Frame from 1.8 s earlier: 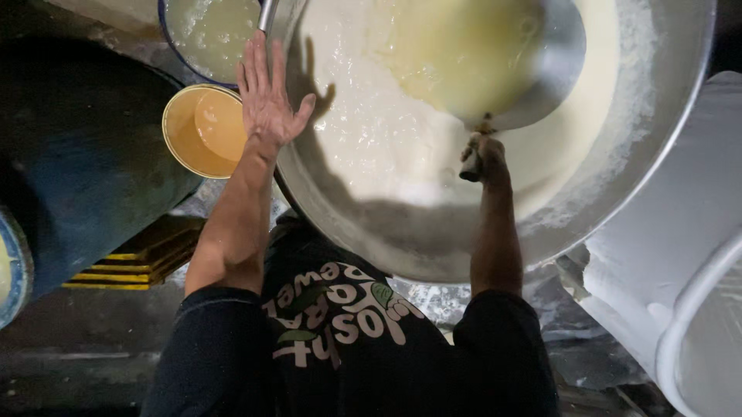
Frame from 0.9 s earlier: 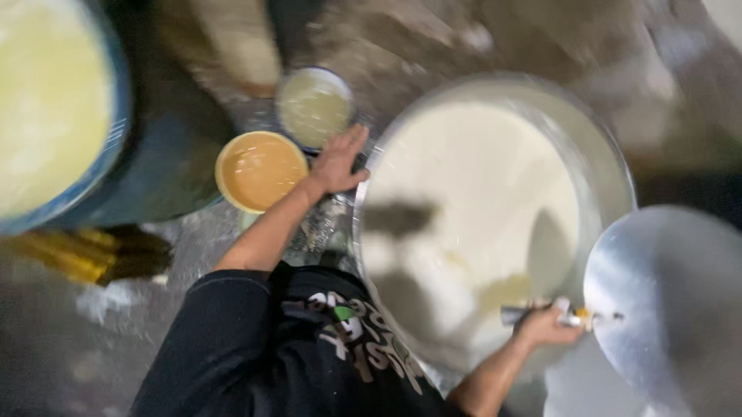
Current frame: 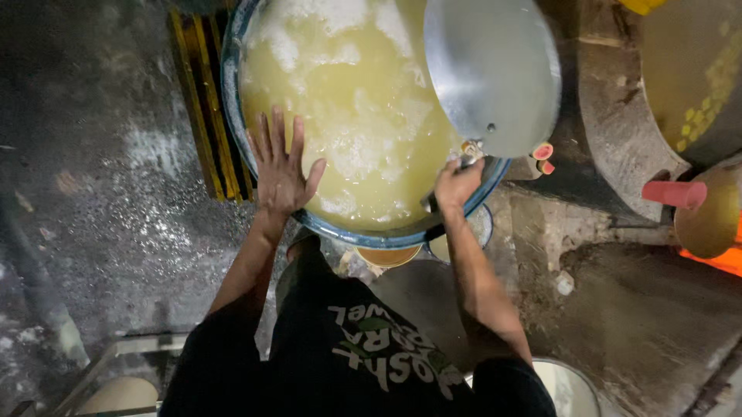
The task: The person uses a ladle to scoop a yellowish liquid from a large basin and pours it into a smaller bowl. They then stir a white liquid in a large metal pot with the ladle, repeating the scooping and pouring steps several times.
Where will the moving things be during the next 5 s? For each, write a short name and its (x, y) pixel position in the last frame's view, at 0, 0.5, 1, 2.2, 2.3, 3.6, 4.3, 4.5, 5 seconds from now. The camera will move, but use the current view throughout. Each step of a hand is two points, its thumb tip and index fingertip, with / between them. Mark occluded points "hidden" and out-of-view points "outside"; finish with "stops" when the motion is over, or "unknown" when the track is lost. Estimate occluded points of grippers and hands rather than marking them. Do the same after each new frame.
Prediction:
large metal ladle with dark handle: (490, 79) (350, 111) (369, 126) (517, 367) (511, 363) outside (601, 288) (571, 190) (442, 126)
left hand: (322, 159)/(294, 118) (298, 162)/(258, 121) (274, 144)/(247, 103) (498, 301)/(523, 281) (498, 305)/(522, 286) (499, 311)/(518, 290) (403, 215)/(404, 184) (356, 200)/(341, 170) (345, 220)/(324, 191)
right hand: (454, 162)/(471, 152) (371, 190)/(369, 195) (382, 224)/(383, 213) (476, 378)/(468, 378) (471, 373)/(464, 374) outside (503, 314)/(507, 311) (480, 244)/(485, 238) (414, 200)/(414, 196)

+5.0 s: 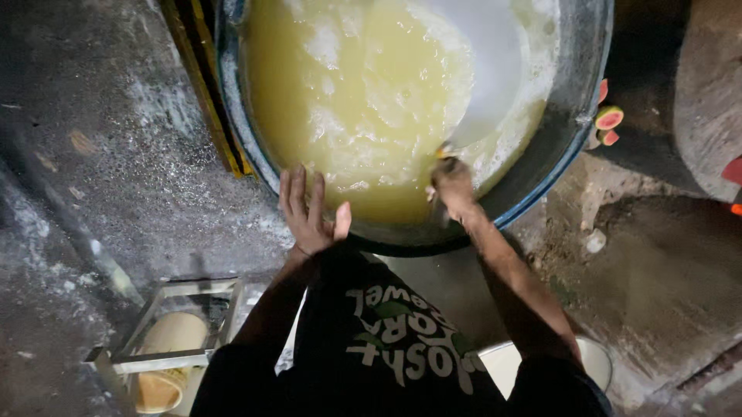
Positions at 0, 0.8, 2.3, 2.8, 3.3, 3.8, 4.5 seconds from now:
large metal ladle with dark handle: (470, 79) (394, 100) (541, 351) (539, 361) (516, 379) outside (607, 372)
left hand: (344, 205)/(317, 176) (318, 204)/(287, 168) (535, 311)/(566, 298) (532, 304)/(565, 293) (534, 302)/(569, 287) (535, 289)/(567, 267) (535, 285)/(567, 260)
right hand: (436, 171)/(437, 166) (419, 231)/(415, 214) (494, 354)/(492, 356) (497, 353)/(496, 354) (475, 361)/(473, 362) outside (542, 377)/(546, 387)

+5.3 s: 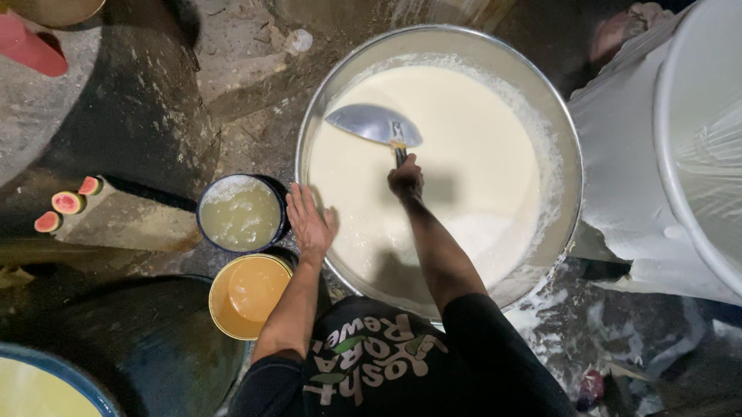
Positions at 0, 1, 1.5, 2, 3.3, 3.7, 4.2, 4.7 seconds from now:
large metal ladle with dark handle: (377, 126) (404, 192) (436, 215) (466, 234) (547, 190) (522, 163) (513, 192) (502, 211)
left hand: (328, 210)/(301, 185) (328, 208)/(302, 184) (333, 207)/(308, 182) (339, 208)/(316, 181) (343, 210)/(319, 185) (338, 209)/(316, 184) stops
right hand: (394, 170)/(409, 160) (418, 227)/(428, 222) (442, 248)/(452, 245) (479, 258)/(482, 259) (558, 246)/(566, 240) (506, 212)/(530, 210) (492, 226)/(505, 230) (478, 238)/(493, 249)

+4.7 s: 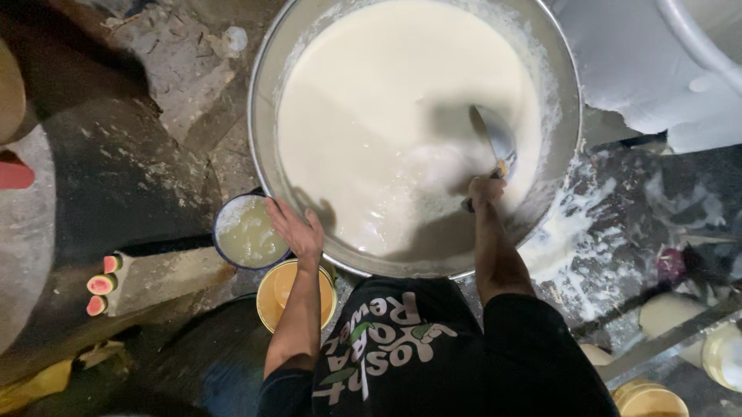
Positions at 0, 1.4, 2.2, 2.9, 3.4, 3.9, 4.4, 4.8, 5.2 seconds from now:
large metal ladle with dark handle: (495, 139) (430, 151) (344, 164) (360, 200) (408, 219) (460, 236) (498, 249) (568, 249) (607, 226)
right hand: (480, 177)/(501, 182) (425, 189)/(441, 187) (370, 197)/(375, 184) (392, 231)/(394, 217) (435, 250)/(442, 237) (502, 279)/(508, 257) (562, 290)/(560, 273) (671, 303)/(665, 286) (708, 275)/(712, 277)

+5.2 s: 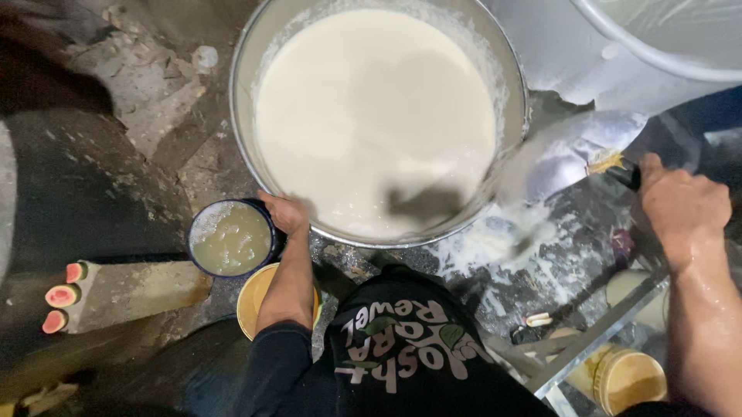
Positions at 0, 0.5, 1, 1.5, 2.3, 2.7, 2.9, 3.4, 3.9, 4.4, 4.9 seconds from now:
large metal ladle with dark handle: (568, 158) (473, 91) (469, 119) (449, 136) (415, 126) (381, 122) (363, 122) (324, 146) (339, 169) (375, 183) (425, 199)
right hand: (651, 176)/(653, 180) (494, 157)/(513, 146) (455, 164)/(470, 166) (433, 170)/(434, 172) (410, 161)/(415, 162) (388, 155)/(398, 154) (378, 155)/(389, 151) (355, 167)/(359, 157) (373, 189)/(373, 178) (409, 202)/(411, 190) (441, 198)/(449, 194)

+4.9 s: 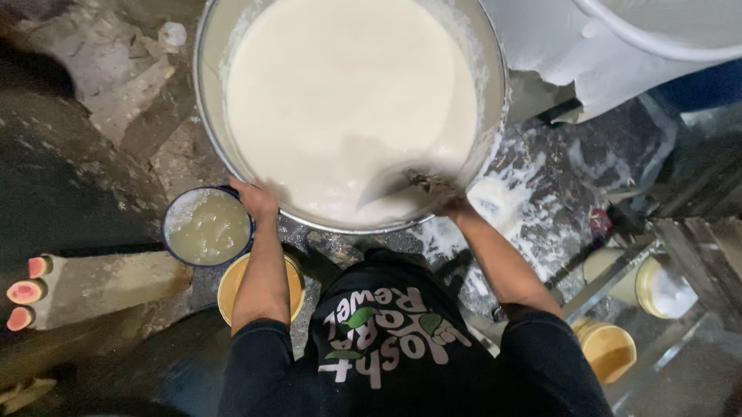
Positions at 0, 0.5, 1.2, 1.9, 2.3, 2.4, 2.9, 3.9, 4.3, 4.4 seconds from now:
large metal ladle with dark handle: (403, 188) (438, 187) (510, 167) (447, 78) (326, 42) (295, 60) (174, 138) outside outside outside
left hand: (256, 182)/(232, 178) (257, 183)/(229, 179) (257, 183)/(230, 165) (271, 180)/(227, 169) (297, 319)/(286, 328) (316, 357)/(315, 372) (308, 397)/outside outside outside outside
right hand: (420, 186)/(428, 182) (486, 203)/(485, 190) (594, 180)/(587, 172) (493, 176)/(491, 166) (383, 175)/(368, 171) (357, 169)/(347, 163) (296, 237)/(286, 231) (178, 378)/(181, 367) (258, 415)/(258, 407) outside/(264, 409)

